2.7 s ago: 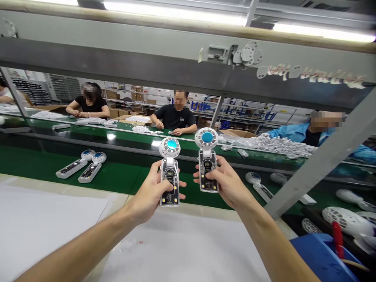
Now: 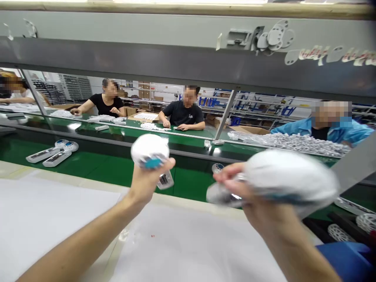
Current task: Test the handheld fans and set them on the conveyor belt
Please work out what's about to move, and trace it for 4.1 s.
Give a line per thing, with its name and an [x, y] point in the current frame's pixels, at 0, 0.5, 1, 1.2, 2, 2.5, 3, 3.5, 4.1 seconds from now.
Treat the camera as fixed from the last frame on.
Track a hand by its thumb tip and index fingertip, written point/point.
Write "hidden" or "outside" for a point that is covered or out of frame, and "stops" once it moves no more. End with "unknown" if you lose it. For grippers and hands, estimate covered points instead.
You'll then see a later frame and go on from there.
white handheld fan with blue center: hidden [134, 159] [166, 168] [165, 169] [157, 171] [144, 170] stops
white handheld fan with blue center: hidden [239, 180] [229, 179] [227, 180] [207, 178] stops
white handheld fan with blue center: [219, 169] [219, 169] [219, 169] [219, 169] [219, 169] [183, 173] [177, 160] [200, 147] [189, 155]
white handheld fan with blue center: [326, 190] [326, 190] [261, 179] [248, 177] [220, 172] [222, 165] [216, 164] [218, 161] [220, 160]
left hand: [174, 158]/[164, 159] [158, 163]/[153, 151] [176, 169]/[167, 155] [172, 169]/[167, 155] [157, 171]/[154, 167] [176, 171]/[170, 173] [173, 168]/[168, 165] [182, 162]/[178, 150] [195, 175]/[182, 144]

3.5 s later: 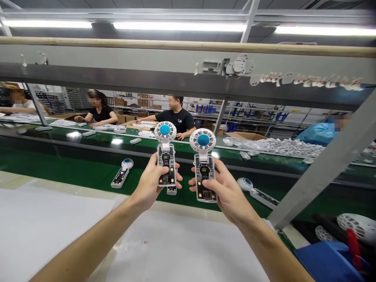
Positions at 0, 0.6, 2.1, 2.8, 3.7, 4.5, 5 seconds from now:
white handheld fan with blue center: [166, 154] [173, 159] [170, 158] [157, 176] [145, 159] [136, 175] [127, 175]
white handheld fan with blue center: [204, 165] [203, 165] [203, 167] [227, 188] hidden [196, 175] [205, 172]
white handheld fan with blue center: [257, 193] [257, 193] [257, 193] [257, 193] [257, 193] [257, 193] [162, 179]
left hand: [170, 167]/[168, 157] [180, 178]/[171, 151] [178, 176]/[170, 150] [177, 172]/[169, 168] [157, 156]/[150, 155] [141, 172]/[133, 171] [162, 177]/[154, 185]
right hand: [200, 179]/[203, 156] [199, 179]/[204, 150] [201, 182]/[202, 155] [215, 174]/[217, 171] unknown

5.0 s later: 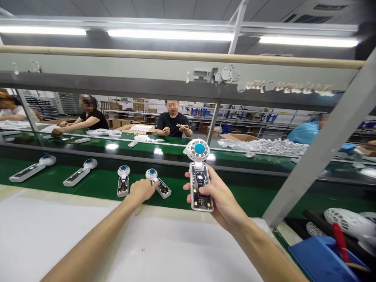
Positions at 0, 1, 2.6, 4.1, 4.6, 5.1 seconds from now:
white handheld fan with blue center: [200, 175] [232, 162] [236, 254] stops
white handheld fan with blue center: [159, 183] [192, 162] hidden [137, 142] [168, 161] [200, 180]
left hand: [159, 181]/[151, 189] [175, 165]/[171, 150] [156, 155]/[143, 135] [161, 162]/[152, 136] unknown
right hand: [199, 188]/[196, 162] [229, 178]/[230, 146] [249, 231]/[248, 219] [229, 198]/[233, 215] [245, 243]/[249, 253] [238, 246]/[246, 256]

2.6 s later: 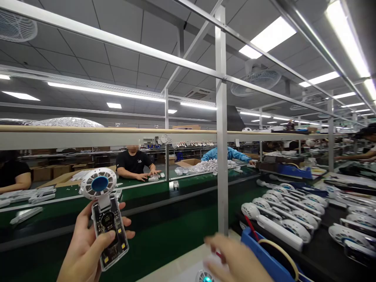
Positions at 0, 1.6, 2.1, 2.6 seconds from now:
white handheld fan with blue center: [106, 218] [102, 222] [127, 228] [145, 232]
left hand: [121, 222]/[102, 198] [127, 227]/[114, 200] unknown
right hand: [203, 256]/[201, 245] [187, 233]/[193, 247] [209, 271]/[214, 280] [207, 279]/outside

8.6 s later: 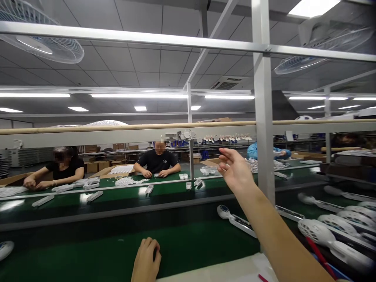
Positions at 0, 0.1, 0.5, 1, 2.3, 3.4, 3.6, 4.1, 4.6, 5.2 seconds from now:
white handheld fan with blue center: [236, 221] [236, 221] [236, 221] [236, 221] [236, 221] [236, 221] [236, 221] [236, 221] [157, 233] [159, 210]
white handheld fan with blue center: [288, 213] [288, 213] [288, 213] [288, 213] [288, 213] [288, 213] [288, 213] [215, 223] [200, 222] [197, 198]
right hand: [226, 149]/[223, 151] [221, 142]/[219, 145] [215, 139]/[218, 142] [217, 138]/[220, 141] [190, 138]/[192, 150] [185, 130]/[189, 142] [185, 134]/[190, 148] [204, 209]/[208, 208] [197, 228]/[201, 224] [193, 215]/[192, 194]

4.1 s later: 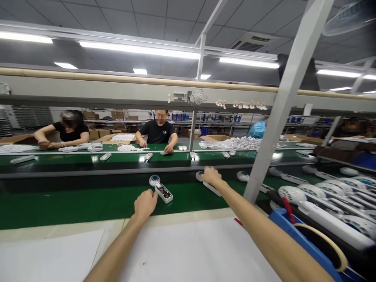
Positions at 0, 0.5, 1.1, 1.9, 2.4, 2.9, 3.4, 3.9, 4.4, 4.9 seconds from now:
white handheld fan with blue center: [161, 189] [160, 183] [164, 166] [165, 167] [163, 166] [165, 167] [166, 168] [164, 177] [118, 172] [150, 183]
white handheld fan with blue center: [209, 183] [196, 182] [198, 162] [196, 167] [198, 167] [200, 166] [200, 167] [212, 186] [208, 180] [206, 177]
left hand: [157, 192]/[155, 198] [166, 181]/[160, 178] [172, 178]/[162, 158] [174, 180]/[163, 158] [174, 184]/[162, 159] [174, 182]/[165, 160] [175, 182]/[166, 161] [176, 179]/[167, 169] [140, 163]/[136, 168] [154, 176]/[152, 176]
right hand: [201, 173]/[204, 172] [193, 186]/[197, 184] [194, 173]/[194, 157] [192, 180]/[193, 155] [195, 185]/[193, 155] [195, 178]/[195, 155] [194, 179]/[193, 156] [197, 177]/[196, 171] unknown

